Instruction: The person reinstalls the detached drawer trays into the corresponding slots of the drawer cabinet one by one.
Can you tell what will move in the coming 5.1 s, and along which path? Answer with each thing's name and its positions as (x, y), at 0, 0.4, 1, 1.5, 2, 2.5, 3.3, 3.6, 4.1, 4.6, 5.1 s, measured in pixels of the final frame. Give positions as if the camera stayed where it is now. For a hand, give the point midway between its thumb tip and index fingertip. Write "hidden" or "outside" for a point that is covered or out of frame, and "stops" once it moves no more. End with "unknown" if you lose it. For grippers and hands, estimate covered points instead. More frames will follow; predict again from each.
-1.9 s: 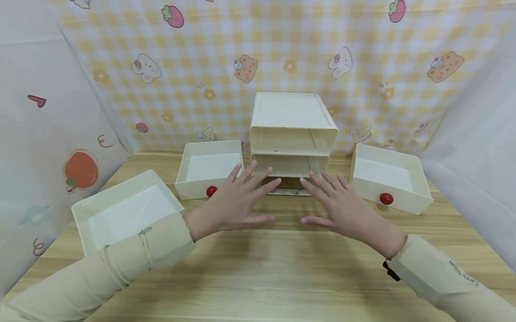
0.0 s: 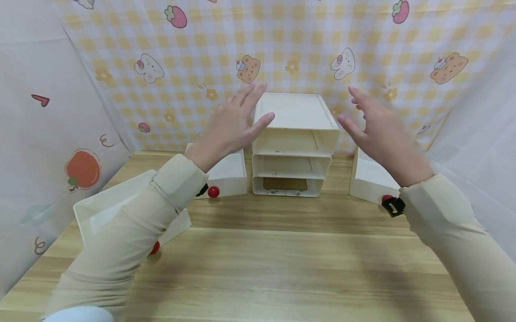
cream three-slot drawer cabinet: (293, 143) (293, 143) (293, 142) (293, 142) (293, 143) (292, 143) (293, 146) (294, 150) (295, 155) (297, 159) (297, 159)
left hand: (267, 98) (253, 95) (258, 110) (256, 112) (256, 113) (256, 113) (255, 115) (256, 118) (255, 123) stops
right hand: (342, 102) (344, 98) (340, 113) (330, 124) (331, 125) (331, 126) (333, 132) (335, 136) (338, 142) stops

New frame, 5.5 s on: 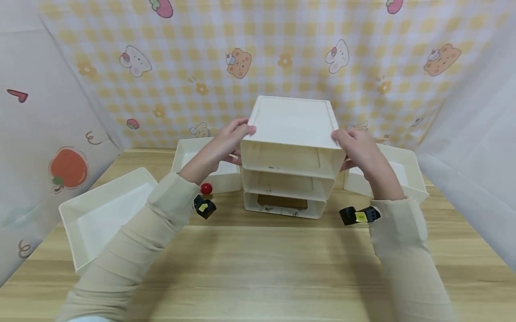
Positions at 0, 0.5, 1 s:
left hand: (249, 122) (243, 125) (208, 143)

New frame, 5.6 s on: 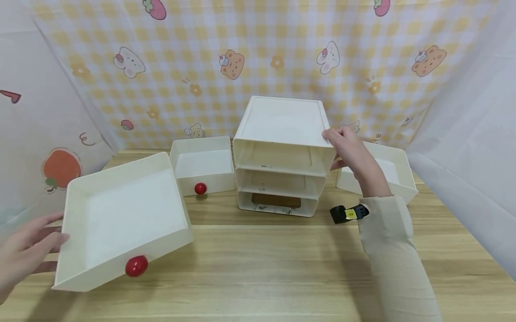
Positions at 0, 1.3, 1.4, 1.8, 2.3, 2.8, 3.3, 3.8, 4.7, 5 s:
cream drawer tray with red knob: hidden (204, 249) (208, 250) (238, 255) (266, 258) (272, 255) (273, 249) (273, 243) (274, 231) (274, 227)

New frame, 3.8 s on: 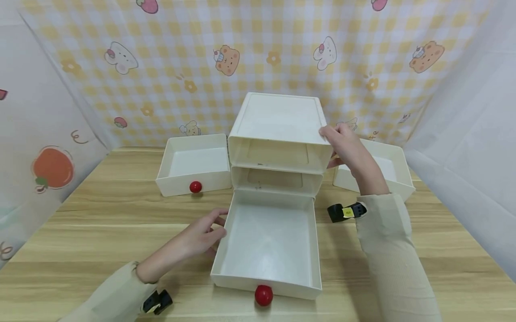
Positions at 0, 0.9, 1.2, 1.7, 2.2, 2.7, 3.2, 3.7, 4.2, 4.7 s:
cream drawer tray with red knob: (269, 242) (270, 230) (270, 226) (271, 223) (273, 223) (273, 223) (277, 223) (277, 222) (277, 222) (279, 218)
left hand: (226, 222) (229, 206) (229, 201) (230, 199) (229, 192) (260, 224) (259, 239) (259, 239) (261, 239) (261, 229)

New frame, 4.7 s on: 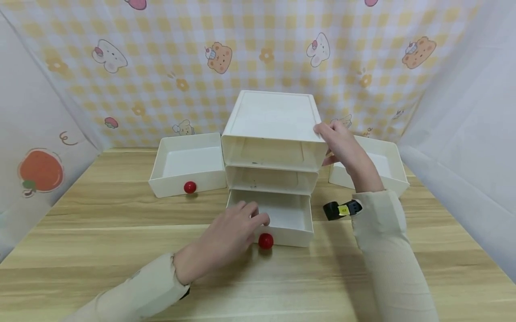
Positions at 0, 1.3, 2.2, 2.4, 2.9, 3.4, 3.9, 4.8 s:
cream drawer tray with red knob: (274, 217) (274, 208) (273, 205) (278, 206) (276, 205) stops
left hand: (256, 229) (256, 206) (257, 199) (263, 203) (265, 214) (263, 211) stops

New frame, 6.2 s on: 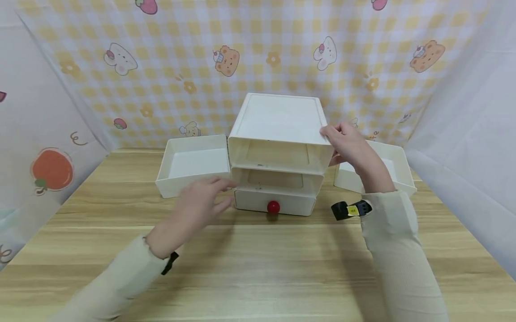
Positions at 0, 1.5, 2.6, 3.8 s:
cream drawer tray with red knob: (196, 165) (196, 165) (195, 166) (177, 174)
left hand: (231, 193) (155, 164) (154, 167) (129, 175)

